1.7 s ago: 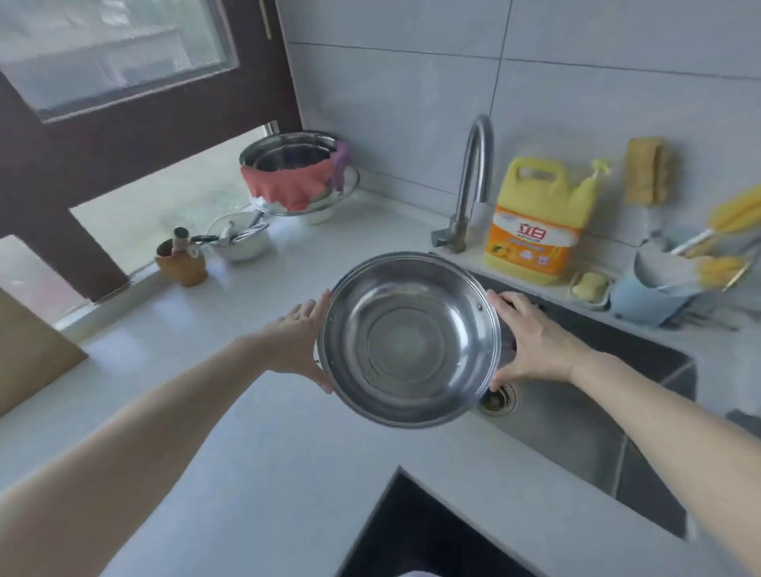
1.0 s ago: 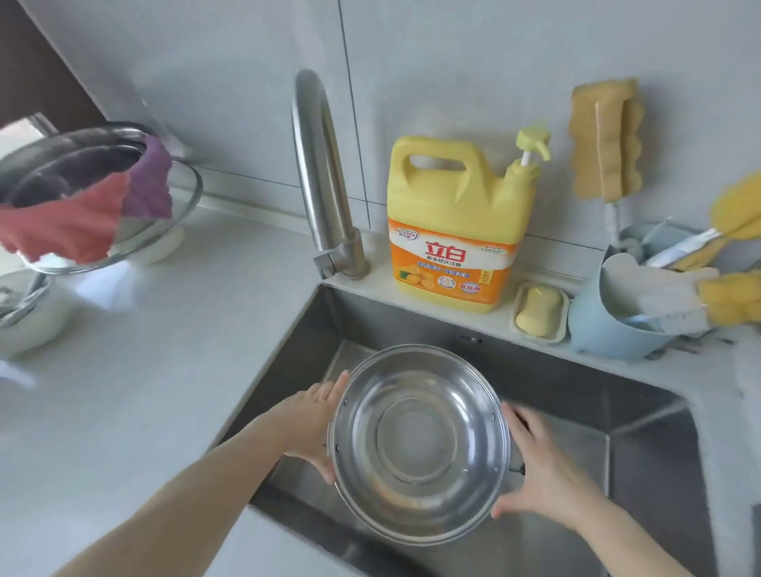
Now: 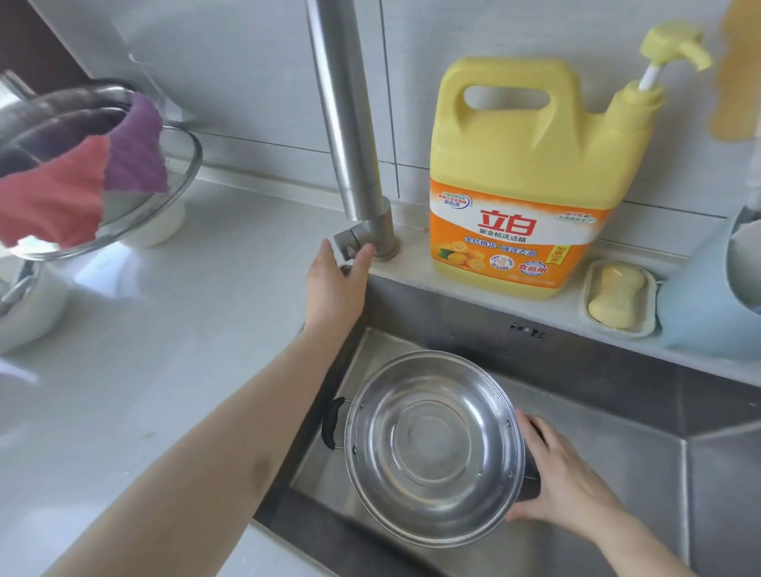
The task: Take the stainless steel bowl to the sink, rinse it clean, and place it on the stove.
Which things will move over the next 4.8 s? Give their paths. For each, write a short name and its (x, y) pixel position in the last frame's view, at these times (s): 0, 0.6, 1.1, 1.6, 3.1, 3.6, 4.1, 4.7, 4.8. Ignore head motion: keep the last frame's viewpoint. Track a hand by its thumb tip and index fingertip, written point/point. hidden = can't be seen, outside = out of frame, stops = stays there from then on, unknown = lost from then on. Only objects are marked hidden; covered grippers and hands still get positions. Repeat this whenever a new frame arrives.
stainless steel bowl with black handles: (434, 449) (433, 448) (434, 448) (431, 446) (463, 383) (418, 433) (467, 348) (563, 401) (628, 377)
left hand: (367, 247)/(350, 265) (338, 249)/(345, 260) (359, 445)/(354, 367) (350, 483)/(356, 378) (311, 457)/(318, 266) (221, 437)/(304, 267) (345, 425)/(297, 259) (389, 433)/(321, 327) (391, 409)/(310, 311)
right hand: (501, 520)/(516, 401) (498, 518)/(518, 403) (498, 518)/(518, 403) (499, 521)/(512, 402) (656, 543)/(665, 242) outside/(563, 360) (607, 462)/(688, 268) (741, 531)/outside outside

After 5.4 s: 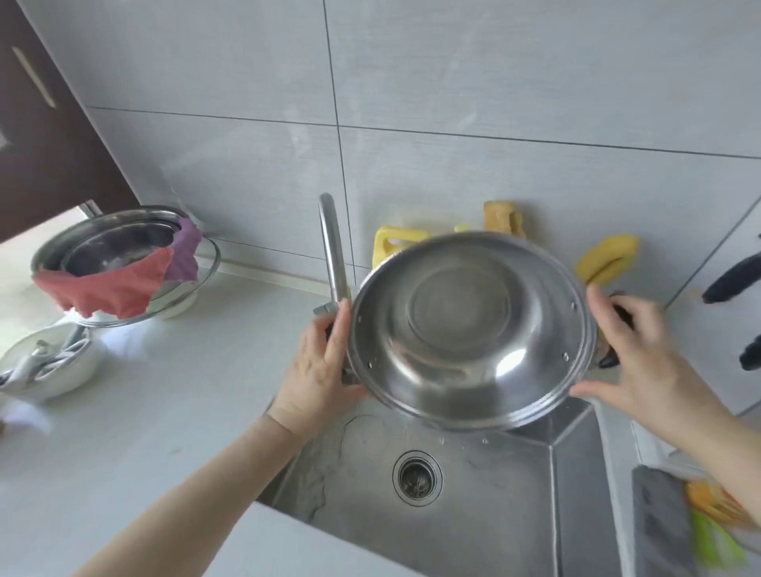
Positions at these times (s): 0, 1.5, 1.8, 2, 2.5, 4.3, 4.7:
stainless steel bowl with black handles: (472, 331) (398, 439) (365, 441) (361, 408) (421, 389) (336, 403) (391, 402)
left hand: (384, 385)/(342, 295) (303, 472)/(342, 387) (287, 449)/(313, 373) (288, 435)/(300, 348) (355, 419)/(327, 353) (261, 421)/(290, 320) (318, 451)/(315, 358)
right hand: (579, 403)/(586, 282) (480, 469)/(452, 382) (436, 488)/(431, 399) (421, 454)/(433, 371) (500, 437)/(499, 350) (411, 461)/(420, 371) (470, 416)/(438, 321)

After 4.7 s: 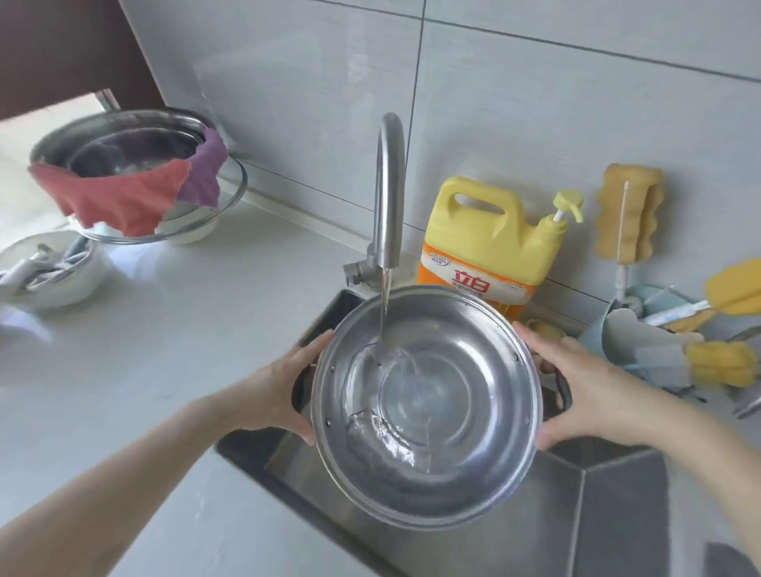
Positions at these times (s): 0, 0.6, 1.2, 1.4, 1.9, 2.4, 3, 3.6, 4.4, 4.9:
stainless steel bowl with black handles: (427, 407) (384, 413) (498, 377) (545, 350) (434, 383) (352, 353) (428, 351) (358, 353) (454, 366) (465, 372)
left hand: (326, 444)/(339, 330) (285, 416)/(332, 315) (376, 376)/(359, 314) (382, 346)/(360, 283) (331, 396)/(308, 329) (275, 379)/(245, 326) (339, 365)/(319, 297) (274, 381)/(248, 317) (356, 371)/(339, 299) (366, 375)/(353, 301)
right hand: (530, 452)/(511, 319) (460, 490)/(481, 379) (603, 444)/(653, 395) (684, 436)/(751, 401) (534, 442)/(570, 375) (452, 404)/(452, 317) (507, 416)/(532, 328) (456, 423)/(460, 322) (534, 431)/(569, 346) (550, 463)/(586, 358)

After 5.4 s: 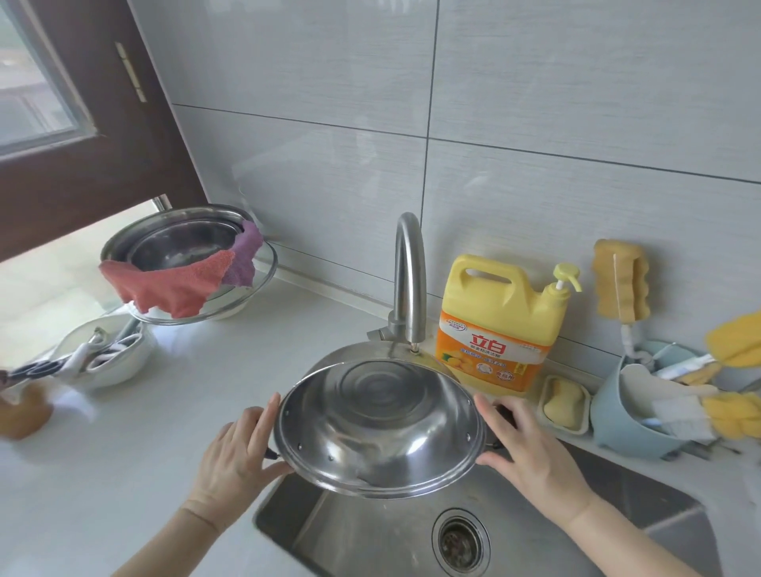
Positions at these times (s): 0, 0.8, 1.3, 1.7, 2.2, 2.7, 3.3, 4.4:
stainless steel bowl with black handles: (379, 421) (470, 428) (378, 424) (432, 436) (589, 452) (456, 425) (398, 420) (372, 420)
left hand: (302, 455)/(279, 390) (385, 435)/(362, 372) (297, 463)/(277, 386) (341, 463)/(324, 379) (458, 446)/(450, 368) (364, 447)/(346, 374) (311, 449)/(288, 385) (289, 458)/(270, 385)
right hand: (480, 478)/(474, 381) (575, 523)/(572, 398) (480, 481)/(476, 384) (535, 515)/(538, 407) (699, 531)/(710, 443) (548, 497)/(556, 388) (499, 485)/(491, 379) (472, 472)/(469, 378)

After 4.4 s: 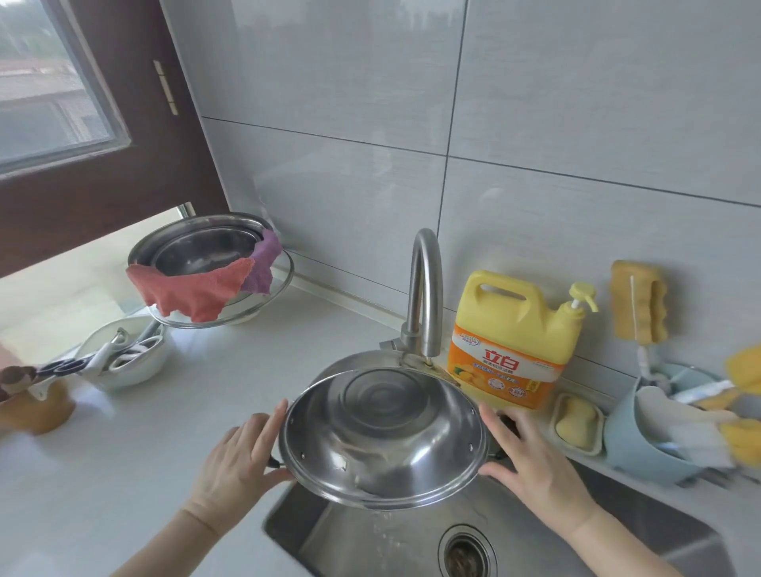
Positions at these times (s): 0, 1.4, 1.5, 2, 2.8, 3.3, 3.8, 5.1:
stainless steel bowl with black handles: (384, 432) (504, 471) (494, 483) (435, 470) (491, 458) (549, 442) (554, 456) outside
left hand: (301, 465)/(286, 393) (403, 484)/(412, 379) (393, 492)/(408, 384) (340, 439)/(384, 359) (392, 467)/(373, 396) (389, 426)/(366, 386) (413, 457)/(384, 382) outside/(441, 493)
right hand: (482, 488)/(481, 393) (606, 532)/(602, 411) (605, 535)/(575, 410) (532, 542)/(517, 433) (607, 562)/(616, 442) (735, 565)/outside outside outside/(574, 556)

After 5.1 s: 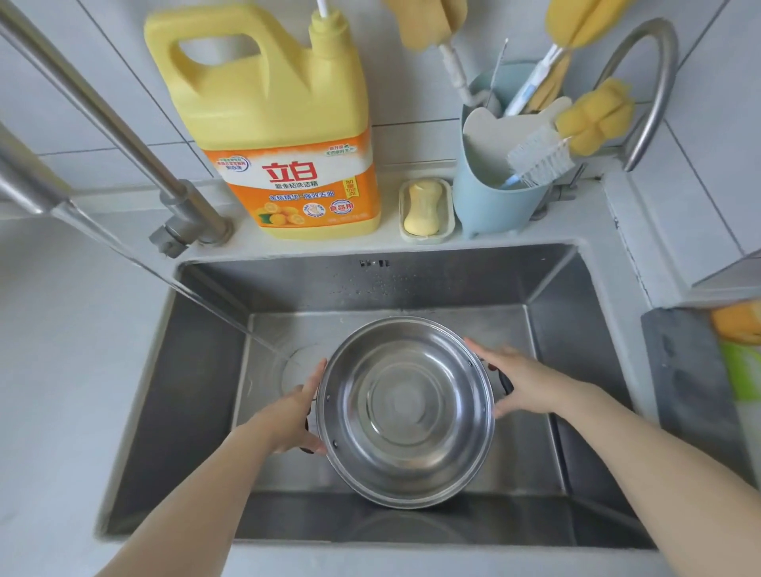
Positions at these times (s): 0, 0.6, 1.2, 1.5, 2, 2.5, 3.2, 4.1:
stainless steel bowl with black handles: (405, 412) (409, 406) (410, 407) (410, 406) (407, 408) (404, 405) (403, 333) hidden
left hand: (328, 456)/(327, 356) (294, 388)/(276, 360) (176, 229)/(186, 228) (262, 310)/(224, 279) (340, 459)/(322, 367) (335, 461)/(318, 356) (288, 449)/(193, 284) unknown
right hand: (487, 419)/(464, 337) (488, 413)/(466, 338) (489, 417)/(466, 340) (489, 417)/(470, 340) (489, 443)/(471, 343) (485, 444)/(476, 337) (554, 390)/(594, 221) unknown

